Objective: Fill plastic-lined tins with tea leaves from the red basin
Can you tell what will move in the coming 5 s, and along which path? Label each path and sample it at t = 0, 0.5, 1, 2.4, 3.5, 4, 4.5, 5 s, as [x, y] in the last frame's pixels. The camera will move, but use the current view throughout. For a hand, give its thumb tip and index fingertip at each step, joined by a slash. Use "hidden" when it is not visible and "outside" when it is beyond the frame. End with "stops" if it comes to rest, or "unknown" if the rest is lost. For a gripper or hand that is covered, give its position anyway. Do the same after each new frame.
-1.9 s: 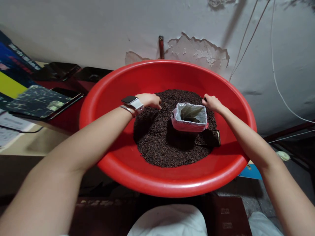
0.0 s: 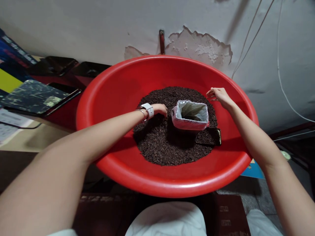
handful of dark tea leaves: [160, 117] [186, 85] [191, 92] hidden hidden hidden hidden hidden
left hand: [167, 118]/[170, 115] [194, 92]/[196, 84] [200, 98]/[201, 94] [198, 107]/[201, 80] unknown
right hand: [210, 87]/[207, 95] [209, 87]/[207, 95] [210, 90]/[206, 96] [210, 90]/[205, 96] [208, 94]/[205, 100] stops

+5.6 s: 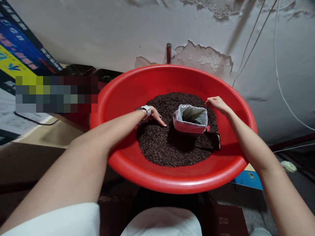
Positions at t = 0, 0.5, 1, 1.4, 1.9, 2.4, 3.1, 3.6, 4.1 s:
handful of dark tea leaves: hidden hidden hidden [189, 95] [188, 98] hidden hidden hidden [204, 102]
left hand: [166, 128]/[161, 125] [168, 133]/[165, 129] [174, 106]/[174, 102] [201, 100]/[196, 97] [199, 103]/[200, 97] [175, 108]/[176, 103] [162, 115]/[166, 113] [160, 113]/[163, 111] [159, 113]/[163, 111]
right hand: [207, 100]/[205, 105] [206, 101]/[203, 106] [207, 101]/[204, 106] [205, 103]/[203, 108] [205, 104]/[203, 109] [205, 106]/[203, 110] [188, 108]/[187, 99] [186, 108]/[188, 104] [198, 104]/[199, 103]

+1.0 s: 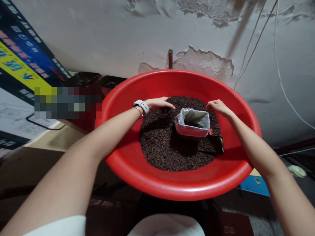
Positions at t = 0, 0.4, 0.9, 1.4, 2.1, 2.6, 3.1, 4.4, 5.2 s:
handful of dark tea leaves: hidden [191, 99] [189, 102] hidden hidden hidden [206, 105] [198, 104] hidden
left hand: [176, 109]/[176, 105] [203, 103]/[198, 101] [201, 106]/[202, 101] [177, 112]/[178, 107] [164, 119]/[168, 116] [162, 117]/[166, 115] [161, 117]/[165, 115] [164, 118]/[167, 114] [164, 112]/[168, 108]
right hand: [209, 104]/[206, 109] [207, 106]/[205, 111] [207, 107]/[205, 112] [207, 109]/[205, 113] [190, 112]/[189, 102] [188, 111]/[190, 107] [200, 107]/[201, 106] [197, 95]/[193, 96] [182, 116]/[177, 104]

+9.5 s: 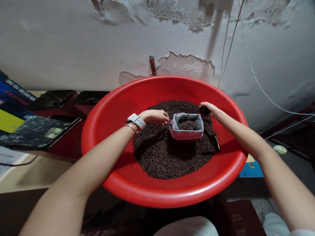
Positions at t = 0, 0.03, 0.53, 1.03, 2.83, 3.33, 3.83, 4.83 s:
handful of dark tea leaves: [204, 111] [205, 109] [193, 101] [191, 106] hidden hidden [187, 108] hidden
right hand: [204, 104]/[204, 103] [204, 104]/[204, 103] [189, 103]/[189, 97] [188, 99]/[186, 97] unknown

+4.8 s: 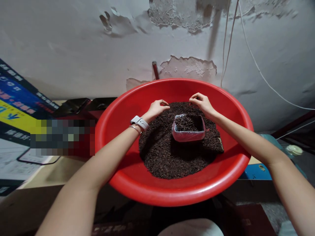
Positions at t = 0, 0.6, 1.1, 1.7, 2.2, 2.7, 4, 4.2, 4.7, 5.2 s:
translucent plastic liner bag: [188, 130] [188, 130] [188, 130] [188, 130] [188, 130] [188, 130] [188, 113] [187, 115] [189, 112] [187, 116]
right hand: [190, 100]/[192, 100] [199, 97]/[199, 99] [195, 99]/[194, 100] [200, 97]/[199, 97] [201, 97]/[199, 97] [223, 127]/[215, 121] [203, 96]/[203, 92] [205, 98]/[202, 94] [206, 98]/[203, 98] [207, 126]/[204, 129]

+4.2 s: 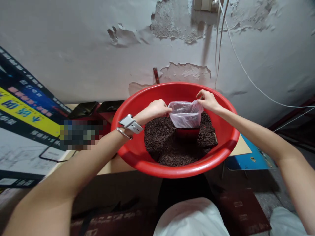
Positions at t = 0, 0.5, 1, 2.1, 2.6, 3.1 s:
left hand: [169, 110]/[167, 115] [170, 99]/[167, 98] [179, 122]/[178, 125] [160, 145]/[161, 141] stops
right hand: [200, 100]/[198, 96] [201, 99]/[198, 99] [202, 122]/[200, 124] unknown

